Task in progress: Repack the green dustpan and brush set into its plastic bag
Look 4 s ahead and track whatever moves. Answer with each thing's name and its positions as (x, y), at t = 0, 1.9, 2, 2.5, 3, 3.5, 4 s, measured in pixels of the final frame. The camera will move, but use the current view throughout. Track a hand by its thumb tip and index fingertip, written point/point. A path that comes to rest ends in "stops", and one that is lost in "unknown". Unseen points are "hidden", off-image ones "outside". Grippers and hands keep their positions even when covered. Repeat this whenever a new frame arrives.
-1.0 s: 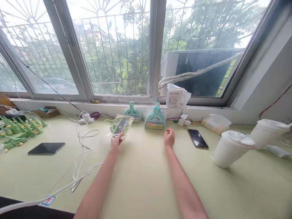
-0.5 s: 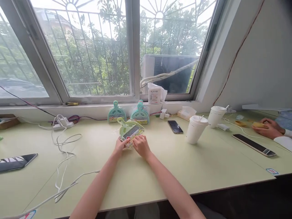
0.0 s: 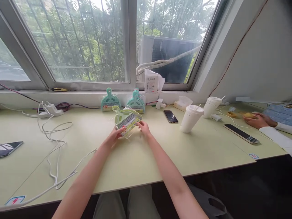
light green dustpan: (127, 120) (136, 124) (137, 121) (131, 123) (132, 129) (139, 134) (129, 132)
light green hand brush: (126, 119) (136, 125) (137, 122) (131, 123) (131, 130) (135, 135) (148, 123)
clear plastic bag: (126, 122) (103, 128) stops
colorful paper label card: (130, 126) (136, 129) (138, 128) (132, 129) (160, 121) stops
left hand: (126, 128)/(126, 124) (92, 128)/(89, 125) (87, 130)/(81, 127) (125, 126)/(124, 123) (123, 125)/(124, 126) (130, 126)/(130, 131) (119, 127)/(120, 130)
right hand: (137, 122)/(137, 123) (142, 123)/(144, 121) (144, 122)/(146, 121) (139, 124)/(139, 123) (156, 120)/(151, 121) (134, 126)/(136, 128) (149, 116)/(146, 120)

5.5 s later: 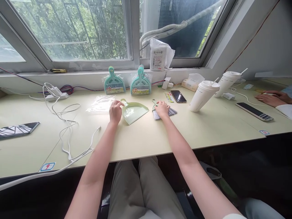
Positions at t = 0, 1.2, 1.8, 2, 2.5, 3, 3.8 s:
light green dustpan: (134, 112) (150, 112) (149, 114) (148, 114) (145, 111) (132, 107) (128, 105)
light green hand brush: (163, 111) (151, 111) (148, 114) (148, 114) (144, 112) (132, 107) (128, 105)
colorful paper label card: (169, 97) (169, 97) (169, 97) (169, 97) (169, 97) (168, 96) (154, 113)
left hand: (118, 107)/(125, 106) (139, 113)/(141, 111) (134, 114)/(138, 114) (133, 115)/(137, 115) (138, 107)/(138, 102) (128, 107)/(128, 105) (122, 105)/(123, 105)
right hand: (157, 106)/(157, 104) (145, 111)/(141, 106) (142, 114)/(139, 106) (142, 114)/(138, 108) (141, 105)/(141, 98) (163, 102)/(166, 100) (154, 104)/(155, 99)

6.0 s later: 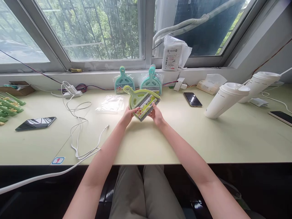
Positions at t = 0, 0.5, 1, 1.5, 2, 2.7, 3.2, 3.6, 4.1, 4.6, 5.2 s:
light green dustpan: (143, 102) (145, 103) (146, 107) (149, 109) (144, 112) (149, 104) (147, 100) (145, 101) (145, 100) (148, 98) (147, 96)
light green hand brush: (143, 103) (145, 104) (145, 108) (148, 109) (144, 112) (149, 104) (147, 101) (145, 102) (145, 100) (147, 98) (146, 97)
clear plastic bag: (110, 105) (110, 105) (118, 101) (118, 106) (115, 106) (132, 94) (129, 87) (131, 89) (134, 92) (141, 95) (142, 93)
colorful paper label card: (146, 107) (147, 108) (148, 111) (151, 111) (147, 113) (151, 107) (149, 105) (148, 106) (148, 104) (150, 106) (148, 104)
left hand: (139, 108)/(138, 100) (135, 103)/(138, 103) (124, 113)/(128, 110) (124, 112)/(127, 110) (122, 110)/(127, 105) (133, 106)/(138, 101) (119, 100)/(110, 94) unknown
right hand: (152, 103)/(148, 105) (149, 106)/(149, 106) (151, 108)/(150, 108) (153, 108)/(153, 108) (149, 111)/(149, 110) (153, 107)/(154, 106) (152, 104)/(152, 104) (150, 104)/(149, 104) (150, 102)/(149, 103) (151, 102)/(152, 104) (152, 103)/(152, 103)

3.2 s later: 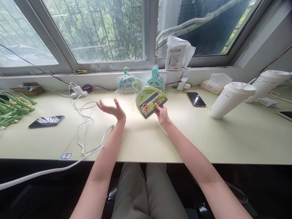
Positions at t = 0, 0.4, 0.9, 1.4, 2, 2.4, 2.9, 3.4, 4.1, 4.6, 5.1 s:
light green dustpan: (150, 99) (148, 100) (148, 99) (151, 97) (150, 96) (156, 93) (151, 95) stops
light green hand brush: (150, 100) (148, 101) (148, 100) (150, 97) (149, 96) (156, 93) (151, 96) stops
clear plastic bag: (132, 87) (134, 89) (137, 91) (144, 94) (145, 92) (153, 90) (149, 93) (149, 96) stops
colorful paper label card: (152, 104) (151, 105) (151, 103) (152, 105) (151, 103) (158, 99) (153, 102) stops
right hand: (155, 103)/(154, 103) (153, 103)/(152, 103) (153, 101)/(152, 102) (154, 101)/(155, 103) (154, 102)/(155, 102) (160, 100)/(161, 99) (155, 103)/(157, 100) stops

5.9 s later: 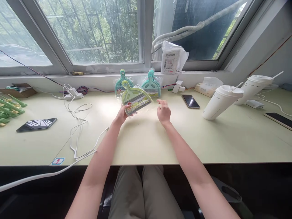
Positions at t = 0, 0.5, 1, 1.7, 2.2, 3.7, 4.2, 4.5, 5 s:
light green dustpan: (136, 100) (139, 103) (142, 103) (147, 101) (148, 99) (147, 99) (149, 99) stops
light green hand brush: (136, 100) (139, 103) (142, 103) (147, 101) (148, 100) (147, 99) (149, 100) stops
clear plastic bag: (136, 100) (139, 103) (141, 103) (147, 102) (148, 100) (147, 99) (149, 100) stops
colorful paper label card: (138, 105) (140, 109) (143, 109) (147, 107) (149, 105) stops
left hand: (130, 106)/(130, 103) (133, 108)/(135, 107) (136, 111)/(139, 110) (136, 106)/(136, 101) (141, 110)/(139, 107) (138, 107)/(137, 103) (139, 110)/(138, 103) (139, 111)/(140, 106) (136, 107)/(139, 105)
right hand: (160, 107)/(157, 101) (154, 104)/(152, 105) (157, 104)/(154, 103) (159, 105)/(159, 102) (162, 103)/(160, 101) (155, 104)/(159, 101) (158, 104)/(160, 101) stops

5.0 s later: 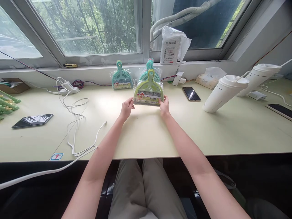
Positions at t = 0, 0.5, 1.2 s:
light green dustpan: (149, 91) (145, 91) (148, 79)
light green hand brush: (149, 92) (145, 92) (148, 80)
clear plastic bag: (149, 93) (145, 92) (148, 81)
colorful paper label card: (148, 98) (145, 98) (148, 86)
left hand: (135, 101)/(137, 99) (134, 98)/(134, 101) (140, 86)/(136, 84)
right hand: (159, 98)/(161, 95) (155, 97)/(156, 94) (159, 83)/(160, 83)

